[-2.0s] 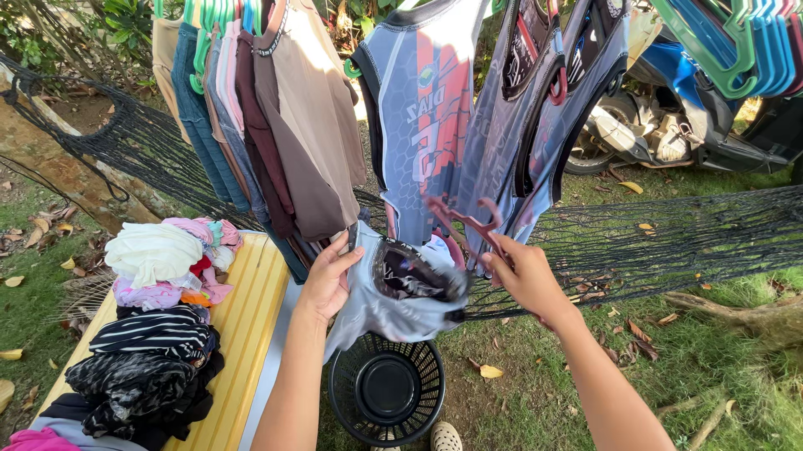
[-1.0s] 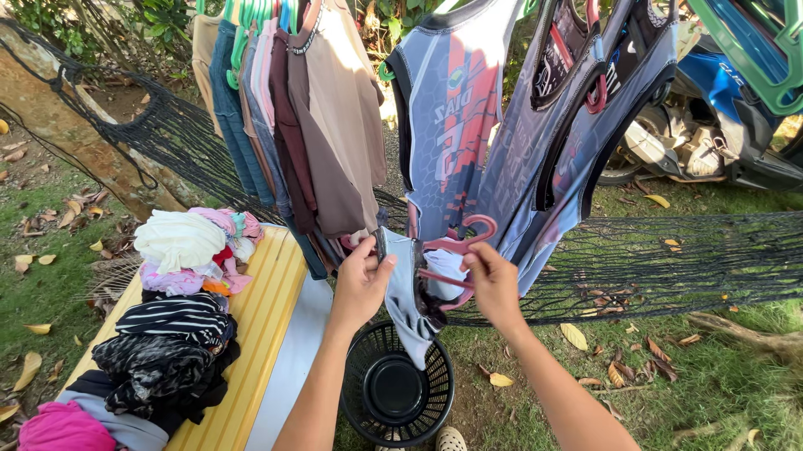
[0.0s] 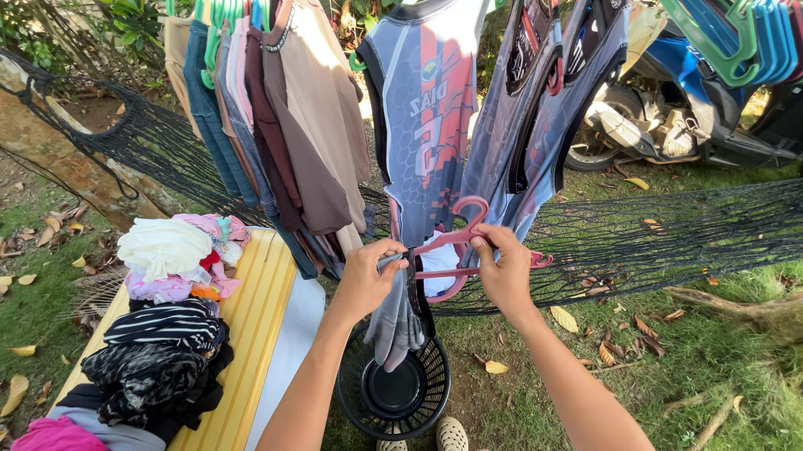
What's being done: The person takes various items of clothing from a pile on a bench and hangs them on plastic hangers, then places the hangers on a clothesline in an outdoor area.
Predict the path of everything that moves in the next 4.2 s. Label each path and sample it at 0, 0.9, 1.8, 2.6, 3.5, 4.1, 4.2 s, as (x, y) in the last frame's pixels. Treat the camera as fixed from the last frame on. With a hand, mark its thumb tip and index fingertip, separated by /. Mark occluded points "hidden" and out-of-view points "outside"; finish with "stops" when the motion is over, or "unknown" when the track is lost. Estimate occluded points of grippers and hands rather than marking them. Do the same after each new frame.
grey-blue Nets jersey: (395, 313) (378, 336) (379, 299) (386, 325) (441, 278) stops
pink plastic hanger: (462, 244) (422, 228) (379, 235) (394, 225) (457, 195) (463, 181) (462, 177)
left hand: (405, 262)/(402, 251) (344, 270)/(338, 261) (307, 263)/(303, 260) (322, 250)/(315, 241) (352, 199)/(358, 196) (370, 196)/(374, 192) (367, 192)/(371, 186)
right hand: (475, 238)/(476, 226) (428, 284)/(422, 269) (451, 257)/(458, 228) (457, 232)/(472, 233) (520, 221)/(526, 203) (539, 214)/(545, 200) (545, 208)/(544, 198)

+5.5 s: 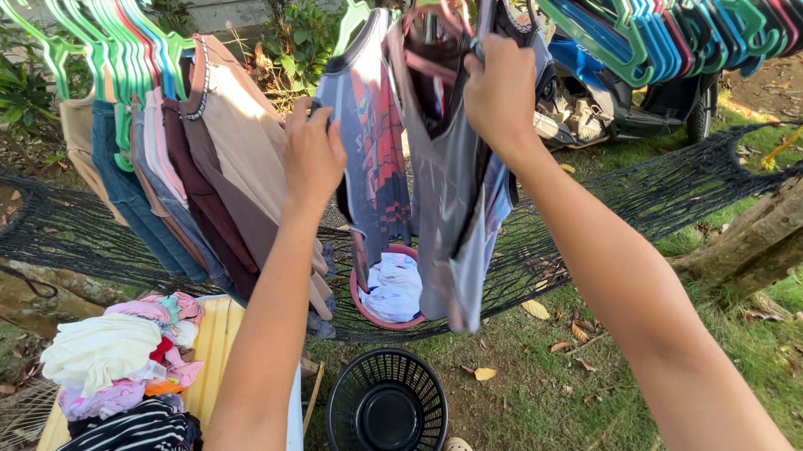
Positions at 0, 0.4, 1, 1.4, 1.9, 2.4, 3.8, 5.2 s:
grey-blue Nets jersey: (449, 188) (417, 158) (399, 212) (382, 242) (313, 239) (237, 200) (241, 199) (254, 227)
pink plastic hanger: (433, 38) (417, 30) hidden hidden hidden hidden hidden hidden
blue and red Diaz jersey: (366, 144) (367, 139) (351, 161) (351, 161) (273, 163) hidden hidden hidden
bunch of blue jerseys on hangers: (504, 188) (504, 188) (448, 160) (401, 180) (296, 188) (224, 173) (242, 165) (269, 181)
left hand: (334, 124)/(329, 111) (351, 140)/(351, 122) (368, 175)/(364, 136) (336, 219)/(316, 172) (282, 279)/(255, 241) (212, 333)/(181, 302) (149, 110)/(133, 92) (239, 421)/(204, 423)
right hand: (469, 58)/(483, 65) (438, 76)/(449, 82) (494, 50)/outside (417, 95)/(410, 30) (289, 124)/(277, 63) (216, 141)/(200, 81) (225, 143)/(214, 76) (303, 316)/(297, 302)

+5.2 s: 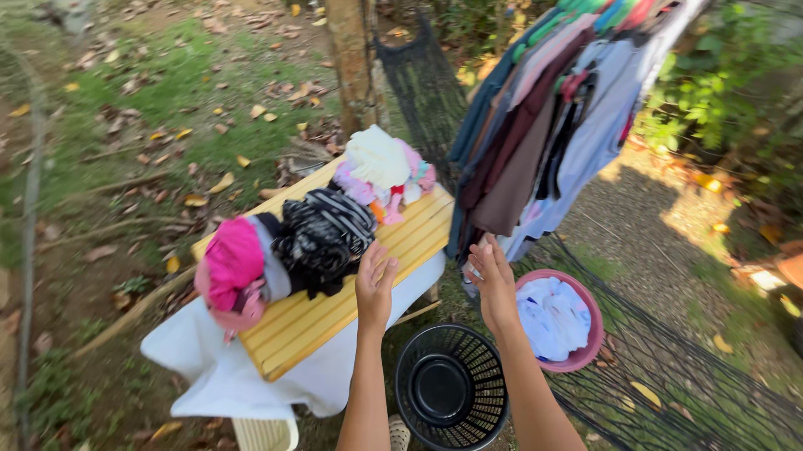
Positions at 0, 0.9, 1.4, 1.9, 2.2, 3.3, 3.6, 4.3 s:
black and white patterned garment: (311, 244) (312, 237) (306, 235) (295, 238) (330, 230) (544, 268) (589, 286) (581, 278)
left hand: (394, 261)/(377, 241) (260, 265)/(253, 256) (253, 268)/(252, 263) (260, 247)/(273, 239) (315, 247)/(299, 222) (552, 310)/(529, 256) (603, 327)/(585, 272) (567, 297)/(579, 256)
right hand: (489, 247)/(490, 236) (319, 252)/(339, 231) (317, 230)/(325, 226) (300, 252)/(304, 248) (348, 271)/(354, 263) (556, 347)/(596, 317) (641, 355)/(673, 319) (686, 212)/(663, 217)

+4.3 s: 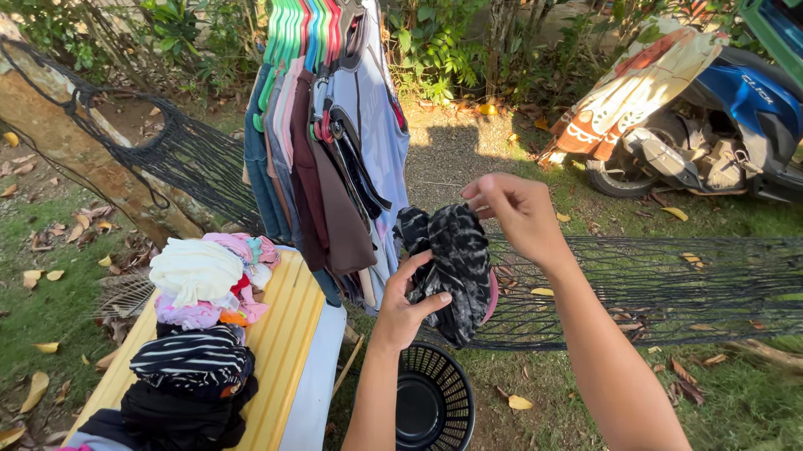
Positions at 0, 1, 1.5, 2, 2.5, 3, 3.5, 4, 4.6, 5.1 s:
black and white patterned garment: (452, 266) (387, 263) (410, 261) (442, 269) (440, 280) (434, 282) (433, 271) (495, 252) (495, 264) (470, 317)
left hand: (450, 298)/(436, 255) (377, 242)/(399, 242) (393, 239)/(405, 250) (426, 247)/(430, 259) (388, 247)/(399, 242) (380, 259)/(387, 255) (397, 259)/(410, 253) (448, 276)/(424, 260) (448, 236)/(448, 233) (468, 229)/(474, 208)
right hand: (479, 185)/(468, 196) (385, 235)/(381, 223) (414, 250)/(429, 243) (445, 260)/(449, 207) (484, 282)/(489, 275) (472, 331)/(491, 272) (459, 317)/(461, 292) (535, 177)/(524, 187) (529, 170)/(518, 182) (475, 265)/(484, 219)

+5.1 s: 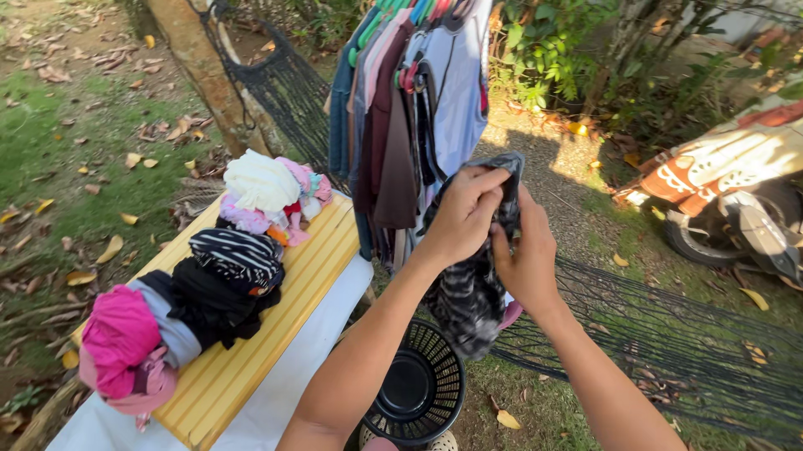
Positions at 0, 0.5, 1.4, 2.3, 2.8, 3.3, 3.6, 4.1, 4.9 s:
black and white patterned garment: (472, 269) (443, 245) (495, 269) (506, 285) (456, 275) (432, 287) (432, 299) (418, 269) (426, 265)
green plastic hanger: hidden hidden hidden hidden hidden hidden outside (756, 125) (595, 171)
left hand: (499, 187)/(512, 171) (382, 183)/(393, 160) (427, 250)/(452, 207) (457, 238)/(473, 203) (460, 235)/(472, 221) (449, 225)/(443, 220) (436, 229)/(442, 223) (414, 179)/(412, 181) (442, 173)/(426, 174)
right hand: (493, 223)/(516, 180) (499, 225)/(473, 209) (552, 266)/(539, 232) (569, 270)/(575, 237) (747, 186)/(770, 168) outside outside (784, 162)/(793, 168) (698, 168)/(695, 157)

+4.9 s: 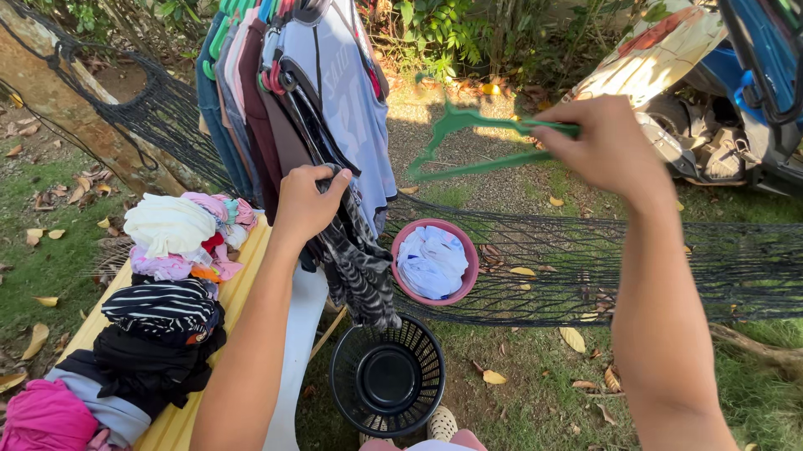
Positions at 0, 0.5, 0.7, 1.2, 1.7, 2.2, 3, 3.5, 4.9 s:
black and white patterned garment: (358, 266) (362, 269) (361, 253) (365, 252) (378, 271) (382, 267) (377, 274) (363, 292) (320, 296)
green plastic hanger: (483, 135) (763, 63) (764, 71) (561, 151) (557, 138) (424, 222) (431, 225) (424, 235) (332, 252)
left hand: (346, 172)/(333, 177) (359, 180)/(344, 181) (364, 179)/(349, 178) (363, 178)/(349, 179) (364, 197)/(367, 181) (369, 219)/(386, 195) (361, 217)/(352, 198) (338, 251)/(331, 242) (247, 295)/(248, 283)
right hand: (564, 112)/(561, 102) outside/(790, 122) outside/(790, 118) (674, 164)/(670, 156) (632, 181)/(625, 172) (476, 260)/(467, 249) (475, 255)/(464, 249) (436, 251)/(417, 259) (409, 217)/(396, 205)

